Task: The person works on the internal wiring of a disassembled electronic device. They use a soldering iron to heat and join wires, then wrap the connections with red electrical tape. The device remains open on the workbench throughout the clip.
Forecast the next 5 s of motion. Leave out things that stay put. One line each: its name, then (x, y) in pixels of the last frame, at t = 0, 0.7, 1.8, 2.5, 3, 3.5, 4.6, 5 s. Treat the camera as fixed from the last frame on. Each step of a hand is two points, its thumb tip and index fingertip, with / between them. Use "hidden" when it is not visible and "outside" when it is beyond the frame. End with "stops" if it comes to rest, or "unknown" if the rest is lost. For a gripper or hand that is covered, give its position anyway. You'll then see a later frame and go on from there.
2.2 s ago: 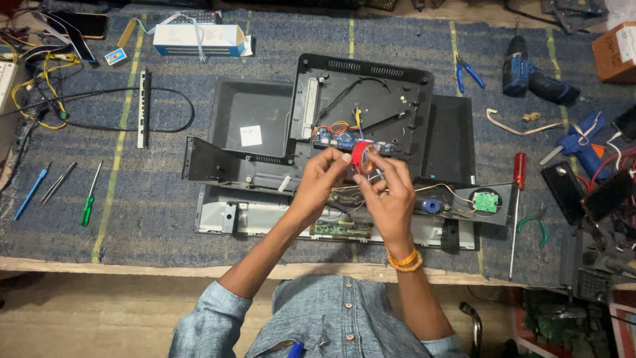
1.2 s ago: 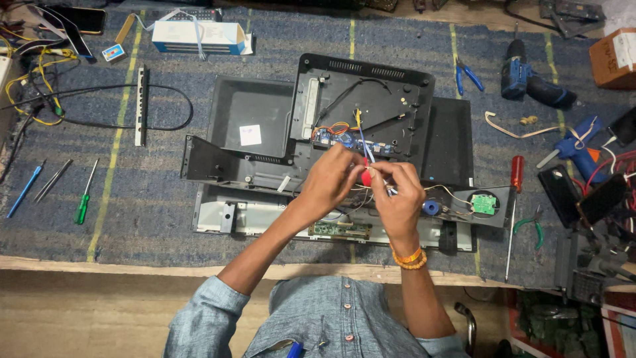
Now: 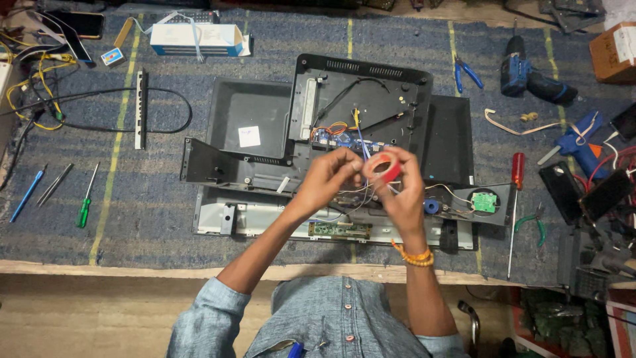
red electrical tape roll: (383, 168) (369, 153) (367, 169) (366, 166) (364, 168) (364, 177) (369, 164) (376, 177)
bunch of thin white wires: (364, 191) (369, 182) (373, 173) (382, 183) (376, 181) (378, 179) (382, 171) (390, 164)
left hand: (359, 163)/(360, 168) (358, 159)/(360, 163) (360, 155)/(358, 152) (359, 156)/(358, 153) (357, 158)/(356, 155) (356, 176)/(357, 175) (361, 162)/(357, 162) (363, 175)/(361, 181)
right hand: (372, 176)/(386, 150) (369, 171)/(374, 154) (357, 182)/(370, 173) (363, 183)/(379, 157) (383, 176)/(385, 171) (384, 184)/(385, 167) (383, 181)/(403, 162) (370, 188)/(389, 166)

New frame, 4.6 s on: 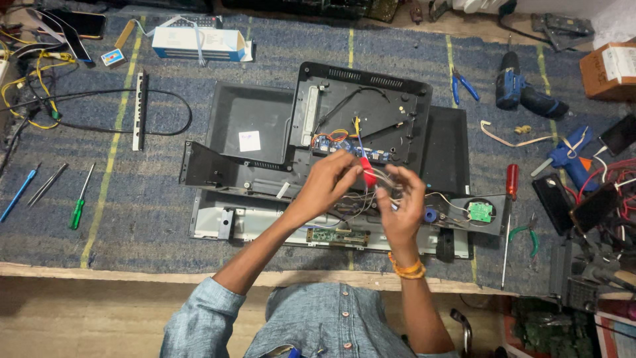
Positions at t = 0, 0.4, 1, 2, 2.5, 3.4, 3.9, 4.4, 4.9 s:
red electrical tape roll: (368, 172) (374, 185) (383, 192) (369, 202) (373, 205) (361, 169) (367, 196) (369, 211) (371, 178)
bunch of thin white wires: (381, 179) (388, 172) (399, 192) (382, 200) (375, 190) (361, 199) (375, 203) (382, 201) (372, 203)
left hand: (360, 170)/(356, 169) (361, 182)/(359, 188) (363, 202)/(360, 195) (369, 218)/(370, 186) (371, 209)/(376, 187) (356, 175)/(355, 189) (359, 202)/(369, 181) (354, 222)/(364, 212) (364, 182)/(358, 198)
right hand: (382, 189)/(401, 171) (368, 195)/(387, 174) (382, 200)/(380, 198) (375, 197)/(374, 189) (383, 186)/(383, 183) (370, 195)/(370, 183) (379, 191)/(381, 187) (372, 196)/(371, 195) (376, 195)/(385, 185)

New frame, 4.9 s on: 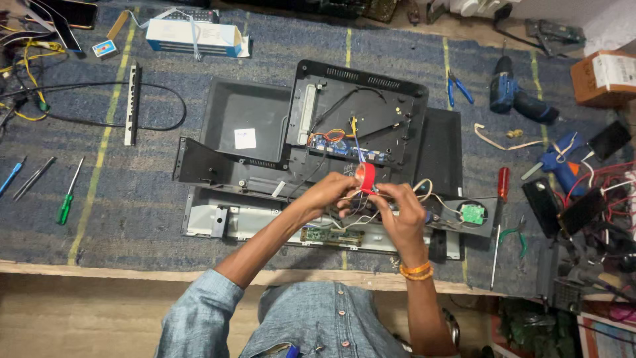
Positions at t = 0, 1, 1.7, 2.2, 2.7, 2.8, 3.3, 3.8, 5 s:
red electrical tape roll: (366, 178) (361, 211) (361, 179) (359, 206) (359, 213) (357, 211) (347, 191) (344, 203) (358, 199)
left hand: (359, 182)/(353, 197) (357, 209)/(364, 191) (357, 176)/(349, 200) (358, 204)/(373, 186) (355, 210)/(361, 193) (354, 205)/(358, 192) (352, 192)/(356, 187) (349, 199)/(344, 192) (362, 210)/(363, 185)
right hand: (371, 196)/(379, 185) (369, 196)/(367, 188) (367, 187)/(372, 180) (374, 192)/(374, 188) (372, 198)/(368, 195) (371, 198)/(367, 194) (365, 194)/(367, 189) (361, 200)/(361, 197) (367, 199)/(366, 194)

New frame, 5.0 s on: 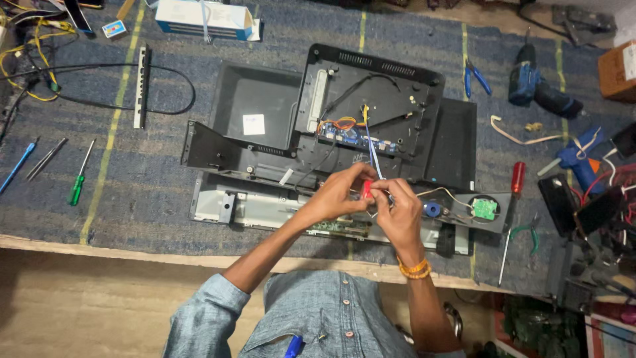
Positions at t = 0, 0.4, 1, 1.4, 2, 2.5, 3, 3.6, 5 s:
red electrical tape roll: (367, 189) (368, 206) (357, 186) (352, 186) (347, 179) (355, 188) (359, 199) (356, 181) (361, 178)
bunch of thin white wires: (376, 199) (379, 202) (376, 189) (369, 189) (370, 186) (374, 187) (375, 185) stops
left hand: (371, 201)/(372, 175) (368, 197)/(371, 191) (350, 175)/(351, 174) (351, 175)/(350, 171) (348, 172)/(346, 167) (353, 182)/(353, 177) (357, 194)/(358, 188) (355, 191)/(357, 180) (350, 181)/(349, 178)
right hand: (376, 189)/(375, 185) (377, 192)/(377, 186) (375, 202)/(388, 167) (365, 203)/(369, 192) (371, 197)/(373, 185) (367, 198)/(367, 196) (366, 196)/(374, 186) (368, 191)/(366, 181) (380, 185)/(383, 180)

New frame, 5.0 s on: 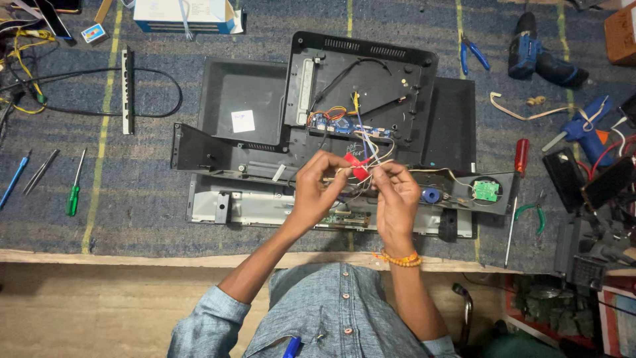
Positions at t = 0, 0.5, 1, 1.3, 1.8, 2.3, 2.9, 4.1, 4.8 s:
red electrical tape roll: (358, 167) (334, 141) (362, 168) (361, 179) (374, 181) (356, 155) (359, 168) (378, 165) (361, 169)
bunch of thin white wires: (372, 169) (348, 177) (369, 161) (371, 165) (362, 161) (367, 182) (373, 180) (365, 184) (374, 180)
left hand: (347, 171)/(345, 168) (324, 142)/(321, 143) (352, 164)/(352, 164) (351, 166)/(351, 167) (341, 181)/(353, 165) (345, 173)/(344, 171) (353, 174)/(355, 161) (340, 169)/(345, 160) (344, 159)/(346, 154)
right hand: (378, 173)/(381, 167) (363, 216)/(364, 211) (363, 190)/(368, 182) (357, 187)/(365, 180) (377, 202)/(375, 172) (369, 158)/(368, 143) (366, 169)/(368, 161) (383, 187)/(381, 163) (390, 151)/(393, 145)

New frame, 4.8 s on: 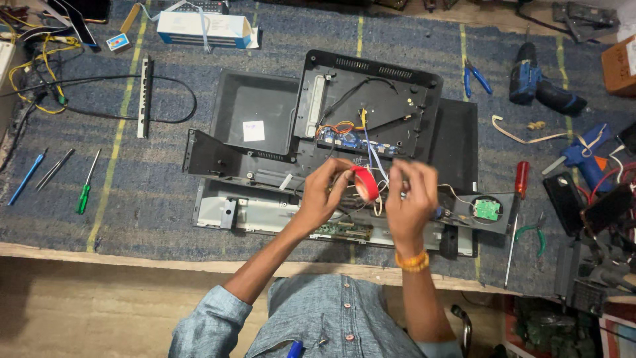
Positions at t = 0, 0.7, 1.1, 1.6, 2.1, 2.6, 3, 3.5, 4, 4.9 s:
red electrical tape roll: (366, 184) (371, 189) (370, 188) (361, 180) (366, 172) (367, 186) (374, 195) (379, 208) (371, 195) (370, 193)
bunch of thin white wires: (378, 195) (377, 182) (381, 186) (380, 186) (381, 182) (381, 188) (386, 189) (388, 190) (389, 194) (383, 185)
left hand: (349, 173)/(352, 169) (350, 171)/(350, 167) (352, 179)/(356, 172) (348, 174)/(346, 170) (348, 161)/(349, 164) (351, 177)/(351, 181) (357, 190)/(360, 192) (370, 211)/(364, 199) (363, 196)/(359, 193) (352, 183)/(350, 187)
right hand: (394, 168)/(398, 162) (367, 202)/(366, 194) (362, 201)/(364, 191) (388, 191)/(390, 183) (390, 192)/(401, 172) (407, 197)/(406, 190) (396, 191)/(401, 185) (391, 189)/(397, 187) (391, 201)/(403, 185) (367, 201)/(382, 188)

